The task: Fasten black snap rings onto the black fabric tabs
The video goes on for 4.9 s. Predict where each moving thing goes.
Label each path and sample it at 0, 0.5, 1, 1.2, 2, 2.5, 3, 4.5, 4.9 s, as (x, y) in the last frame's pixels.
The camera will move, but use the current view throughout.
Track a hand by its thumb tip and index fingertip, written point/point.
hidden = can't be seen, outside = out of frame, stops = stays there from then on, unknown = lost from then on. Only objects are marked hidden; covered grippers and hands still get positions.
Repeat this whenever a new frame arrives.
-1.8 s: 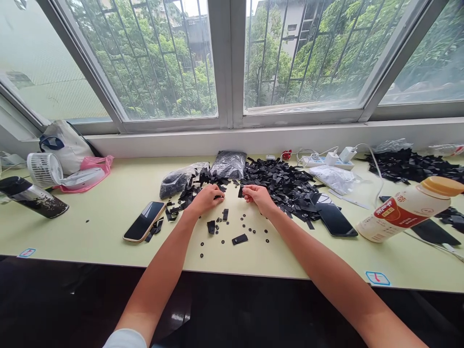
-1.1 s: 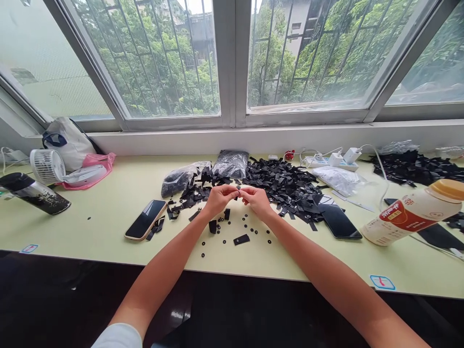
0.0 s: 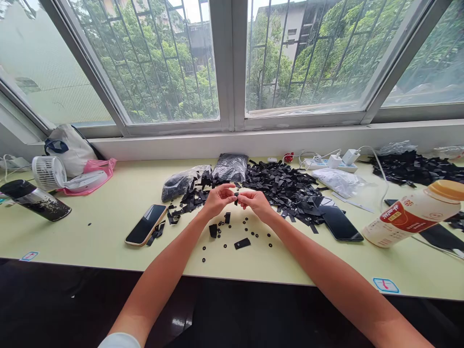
left hand: (238, 199)/(237, 188) (217, 188)/(219, 188) (218, 203)/(218, 203) (223, 202)/(223, 203) (220, 203)/(221, 204) (219, 197)/(225, 193) (221, 196)/(224, 197) stops
right hand: (238, 197)/(237, 201) (266, 177)/(266, 177) (255, 186)/(253, 187) (244, 195)/(243, 194) (256, 188)/(258, 184) (242, 197)/(241, 198) (242, 198)/(240, 198) (242, 193)/(243, 192) (241, 193)/(242, 193)

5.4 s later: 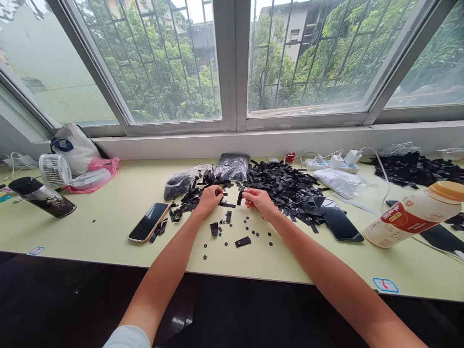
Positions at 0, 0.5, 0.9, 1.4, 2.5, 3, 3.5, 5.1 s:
small black snap ring: hidden (223, 190) (236, 190) (239, 192) hidden hidden hidden hidden
left hand: (222, 194)/(224, 194) (223, 190)/(227, 191) (239, 189)/(241, 190) (240, 190)/(241, 193) (227, 196)/(230, 198) (225, 195)/(229, 191) (241, 194)/(239, 189) (238, 194)/(238, 187)

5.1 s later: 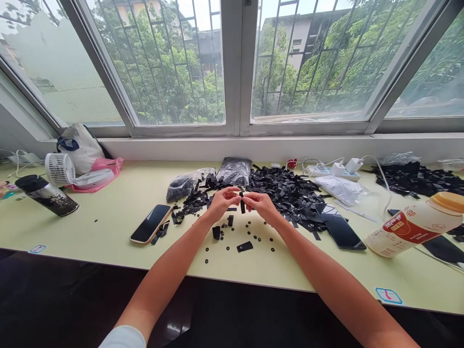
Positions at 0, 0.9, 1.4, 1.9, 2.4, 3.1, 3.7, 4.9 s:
black fabric tab: hidden hidden hidden hidden (240, 203) (242, 198) (241, 198) (251, 191)
left hand: (241, 198)/(241, 191) (211, 186)/(211, 188) (215, 188)/(215, 189) (241, 199)/(241, 201) (240, 202)/(239, 203) (231, 206)/(232, 207) (241, 200)/(241, 196) (243, 192)/(244, 194)
right hand: (244, 198)/(242, 202) (296, 176)/(286, 185) (261, 186)/(258, 190) (240, 200)/(238, 196) (241, 203)/(237, 203) (246, 198)/(246, 204) (243, 200)/(239, 202) (253, 191)/(252, 191)

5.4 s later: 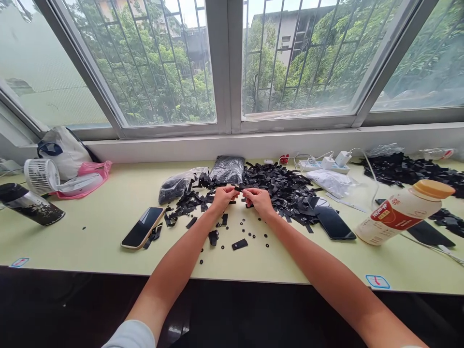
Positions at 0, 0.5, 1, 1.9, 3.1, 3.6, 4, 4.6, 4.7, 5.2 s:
left hand: (241, 190)/(241, 193) (242, 192)/(243, 194) (241, 190)/(238, 197) (242, 191)/(238, 196) (243, 192)/(240, 197) (242, 194)/(241, 196) (242, 193)/(240, 196) (228, 195)/(228, 194) (225, 200)/(225, 198) (228, 199)/(224, 202)

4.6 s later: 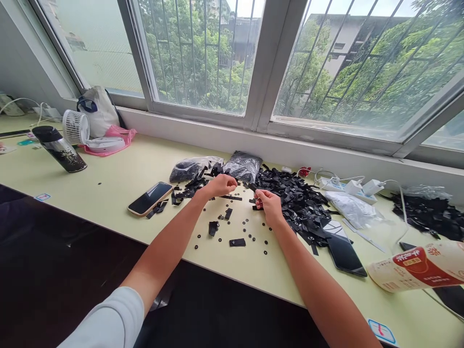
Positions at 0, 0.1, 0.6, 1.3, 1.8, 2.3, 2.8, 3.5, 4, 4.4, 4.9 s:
black fabric tab: hidden hidden hidden hidden hidden hidden (280, 191) (248, 186) (258, 191) (250, 194) (254, 191)
left hand: (238, 190)/(238, 189) (233, 193)/(233, 192) (236, 194)/(231, 195) (254, 192)/(255, 192) (254, 192)/(253, 193) (225, 179)/(223, 180) (227, 182)/(228, 180) (250, 186)/(251, 180) (252, 192)/(250, 194) (248, 196)/(247, 197) (225, 223)/(225, 217)
right hand: (256, 190)/(255, 193) (256, 191)/(255, 193) (255, 191)/(254, 194) (254, 191)/(252, 193) (254, 192)/(251, 194) (280, 186)/(283, 186) (276, 188)/(279, 183) (250, 194)/(250, 185) (255, 191)/(253, 192) (249, 197)/(246, 196) (256, 193)/(255, 196)

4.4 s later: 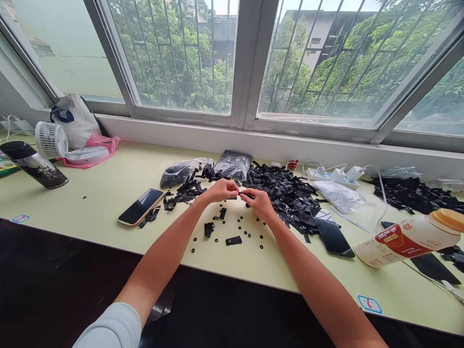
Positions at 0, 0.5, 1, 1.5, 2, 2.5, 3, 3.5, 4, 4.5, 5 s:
left hand: (240, 195)/(239, 196) (220, 223)/(219, 218) (246, 190)/(247, 190) (246, 190)/(246, 185) (242, 190)/(244, 190) (238, 188)/(247, 190) (223, 188)/(227, 188) (228, 193)/(232, 194) (228, 193)/(231, 196) (239, 189)/(239, 191) (244, 191)/(243, 191)
right hand: (241, 195)/(239, 195) (247, 191)/(247, 194) (248, 190)/(244, 193) (246, 190)/(243, 189) (245, 191)/(242, 189) (249, 188)/(245, 190) (249, 189)/(248, 189) (248, 190)/(247, 190) (247, 190)/(246, 191) (246, 191)/(244, 191) (244, 191)/(241, 192)

